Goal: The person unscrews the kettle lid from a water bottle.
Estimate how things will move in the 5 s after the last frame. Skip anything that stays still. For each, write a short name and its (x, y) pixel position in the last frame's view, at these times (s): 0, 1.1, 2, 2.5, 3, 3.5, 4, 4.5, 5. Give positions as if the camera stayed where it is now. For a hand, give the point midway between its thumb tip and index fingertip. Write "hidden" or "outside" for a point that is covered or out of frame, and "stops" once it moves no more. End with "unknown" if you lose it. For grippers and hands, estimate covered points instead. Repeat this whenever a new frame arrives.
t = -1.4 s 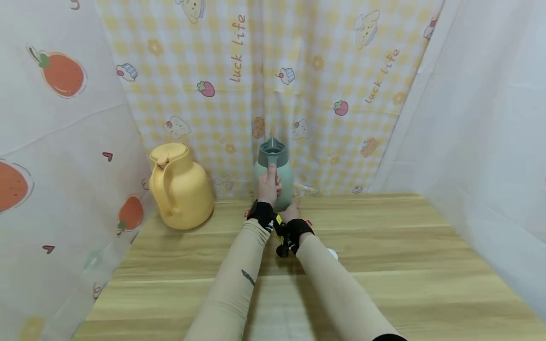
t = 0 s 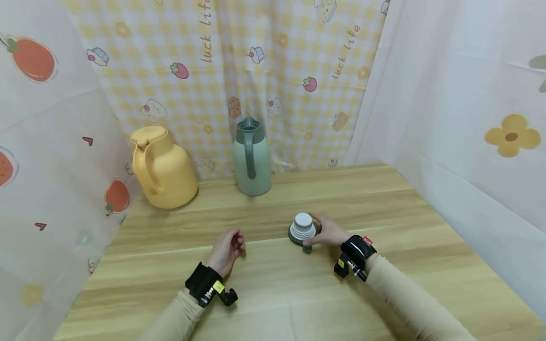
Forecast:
white and green kettle lid: (303, 228) (291, 189) (287, 181) stops
yellow thermos kettle: (165, 172) (165, 172) (165, 172) (165, 172) (165, 172) (165, 172) (167, 176) (182, 189) (207, 212)
yellow kettle lid: (148, 134) (148, 134) (148, 134) (148, 134) (148, 134) (148, 134) (148, 134) (166, 148) (193, 169)
right hand: (302, 229) (290, 192) (287, 184) (293, 183) (337, 214) (346, 225) stops

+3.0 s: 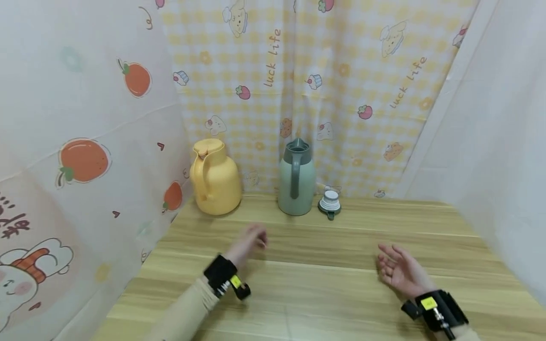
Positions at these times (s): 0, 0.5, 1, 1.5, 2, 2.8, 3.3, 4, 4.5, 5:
yellow thermos kettle: (216, 181) (216, 181) (219, 183) (232, 197) (252, 223) (316, 243) (318, 246) stops
yellow kettle lid: (208, 146) (208, 146) (208, 146) (224, 159) (247, 181) (320, 197) (323, 201) (313, 198) (313, 195) (316, 199)
right hand: (384, 245) (394, 259) (393, 259) (391, 256) (391, 257) (364, 208) (318, 193) (306, 207) (307, 207) (305, 202)

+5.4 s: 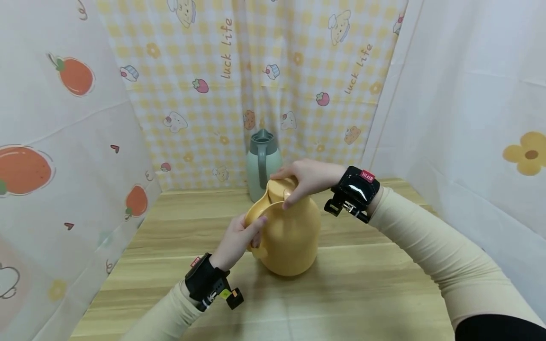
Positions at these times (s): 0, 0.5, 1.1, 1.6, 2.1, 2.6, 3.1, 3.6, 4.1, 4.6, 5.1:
left hand: (259, 226) (259, 226) (259, 226) (260, 225) (259, 225) (261, 224) (261, 224) (260, 224) (261, 223) (248, 205) (239, 177)
right hand: (273, 192) (279, 194) (288, 195) (295, 192) (275, 187) (281, 192) (278, 189) (279, 189) (280, 188) (278, 214) (242, 231)

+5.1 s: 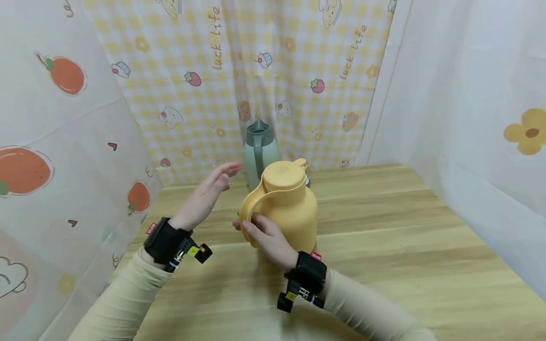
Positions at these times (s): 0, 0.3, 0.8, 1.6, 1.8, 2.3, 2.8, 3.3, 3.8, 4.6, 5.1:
yellow thermos kettle: (286, 220) (285, 221) (287, 214) (293, 208) stops
yellow kettle lid: (283, 173) (283, 175) (284, 168) (291, 163) (292, 162) (292, 162) (293, 163) (293, 162) (292, 161) (294, 161) (297, 161)
left hand: (230, 170) (238, 181) (242, 183) (249, 171) (257, 160) (285, 151) (288, 165) stops
right hand: (236, 224) (233, 225) (259, 225) (308, 209) (307, 204) (303, 189) stops

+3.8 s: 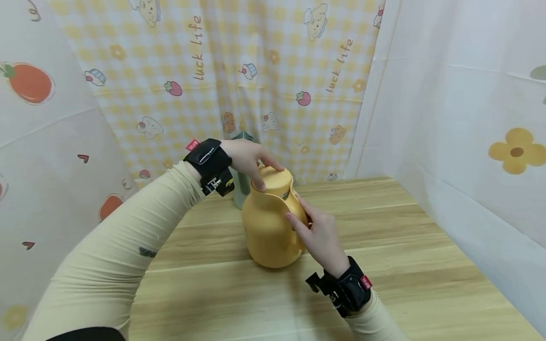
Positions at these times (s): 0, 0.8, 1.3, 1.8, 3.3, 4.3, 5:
left hand: (271, 179) (273, 179) (271, 183) (275, 180) (284, 181) (286, 179) (281, 180)

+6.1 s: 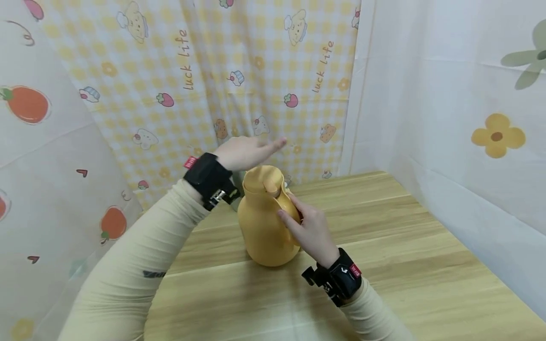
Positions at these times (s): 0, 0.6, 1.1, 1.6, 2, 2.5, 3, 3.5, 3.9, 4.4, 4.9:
yellow thermos kettle: (269, 224) (257, 231) (247, 233) (246, 236) (246, 235) stops
left hand: (272, 148) (219, 188) (265, 237) (260, 251) stops
right hand: (277, 203) (259, 220) (258, 188) (240, 184) (238, 186) (243, 189) (242, 185) (243, 186) (243, 189) (237, 189) (238, 171)

